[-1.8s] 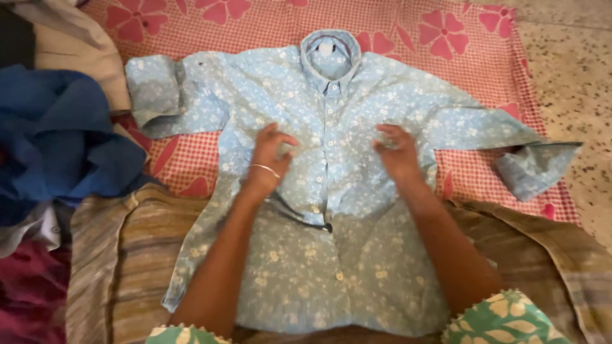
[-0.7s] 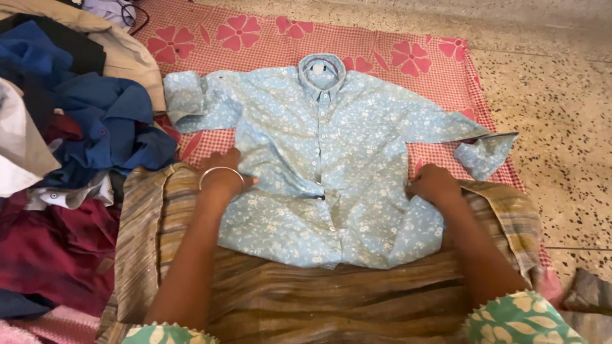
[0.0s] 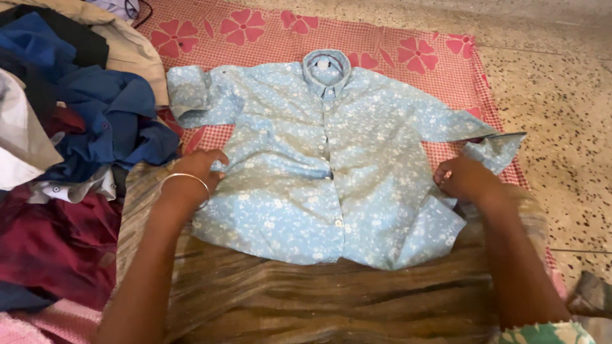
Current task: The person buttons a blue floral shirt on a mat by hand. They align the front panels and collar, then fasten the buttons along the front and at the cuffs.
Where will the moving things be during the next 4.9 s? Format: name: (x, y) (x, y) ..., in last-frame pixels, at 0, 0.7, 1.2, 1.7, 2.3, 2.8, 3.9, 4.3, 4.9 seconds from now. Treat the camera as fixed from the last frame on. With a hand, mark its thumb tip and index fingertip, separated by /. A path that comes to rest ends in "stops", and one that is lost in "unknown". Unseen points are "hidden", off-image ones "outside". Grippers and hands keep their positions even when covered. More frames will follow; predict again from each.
left hand: (225, 175)/(226, 161) (319, 209)/(313, 199) (315, 211)/(316, 205) (322, 237)/(323, 233) (323, 152)/(322, 149) (319, 157)/(319, 157) (323, 157)/(324, 156) (327, 152)/(323, 154) (322, 152)/(323, 154)
right hand: (441, 186)/(440, 184) (349, 219)/(345, 212) (374, 201)/(369, 195) (354, 220)/(352, 220) (336, 152)/(336, 146) (323, 156)/(334, 155) (327, 159)/(333, 152) stops

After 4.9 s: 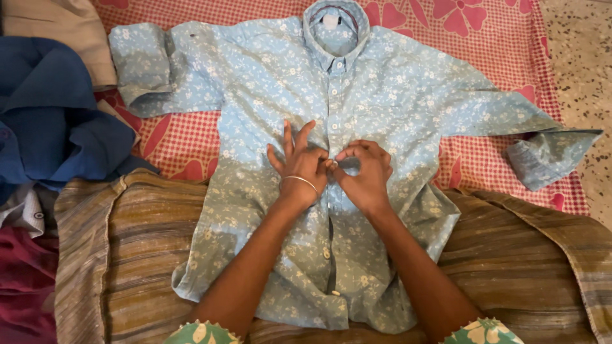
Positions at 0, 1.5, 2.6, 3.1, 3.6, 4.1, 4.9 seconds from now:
light blue floral shirt: (330, 161) (333, 165) (328, 116) (327, 108) stops
left hand: (327, 165)/(327, 166) (215, 117)/(218, 106) (308, 160)/(300, 151) (313, 102)/(312, 98) (325, 94)/(320, 95) (322, 99)/(318, 101) (322, 100)/(324, 99)
right hand: (331, 170)/(339, 161) (474, 137)/(479, 128) (370, 174)/(367, 133) (331, 108)/(341, 98) (329, 100)/(338, 94) (337, 103)/(338, 99) (328, 107)/(334, 96)

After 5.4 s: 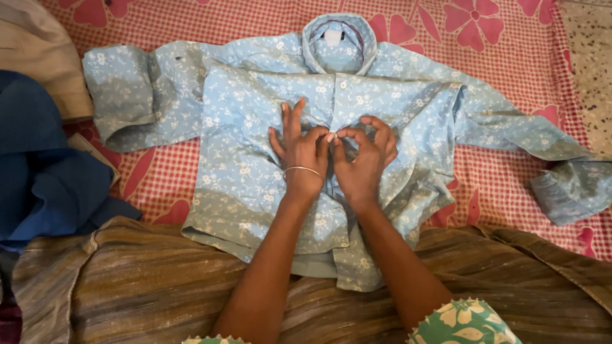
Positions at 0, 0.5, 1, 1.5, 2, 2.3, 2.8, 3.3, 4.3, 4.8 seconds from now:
light blue floral shirt: (333, 145) (332, 145) (334, 147) (331, 159) (331, 149) stops
left hand: (331, 134)/(329, 136) (330, 139)/(329, 138) (331, 152)/(330, 139) (315, 222)/(307, 167) (310, 183)/(309, 184) (320, 179)/(313, 185) (325, 181)/(322, 180) (322, 180)/(322, 179) (320, 176)/(320, 176) (321, 175)/(321, 176)
right hand: (335, 143)/(340, 136) (338, 141)/(342, 136) (342, 142)/(343, 136) (351, 221)/(351, 198) (336, 188)/(344, 177) (328, 185)/(346, 180) (335, 183)/(338, 177) (333, 187)/(337, 175) (331, 186)/(333, 178) (331, 183)/(336, 173)

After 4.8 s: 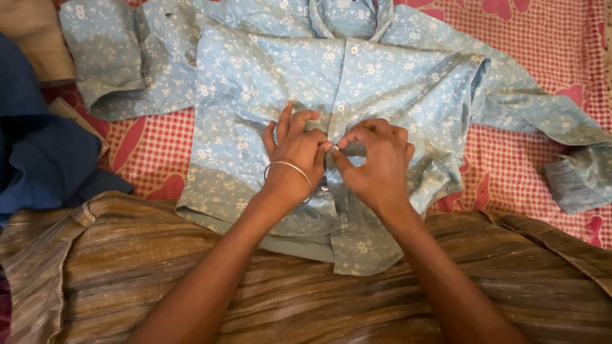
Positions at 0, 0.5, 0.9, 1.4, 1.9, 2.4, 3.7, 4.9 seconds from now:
light blue floral shirt: (335, 124) (336, 122) (335, 118) (336, 139) (339, 145) (337, 146) (335, 140) (346, 132)
left hand: (325, 148)/(325, 149) (330, 148)/(327, 146) (333, 179)/(321, 142) (318, 212)/(325, 190) (315, 229)/(315, 210) (323, 226)/(319, 214) (335, 196)/(328, 191) (335, 193)/(337, 190)
right hand: (337, 158)/(344, 147) (343, 151)/(343, 144) (349, 163)/(345, 150) (340, 236)/(340, 201) (362, 210)/(358, 204) (340, 223)/(348, 215) (338, 205)/(341, 189) (353, 198)/(361, 179)

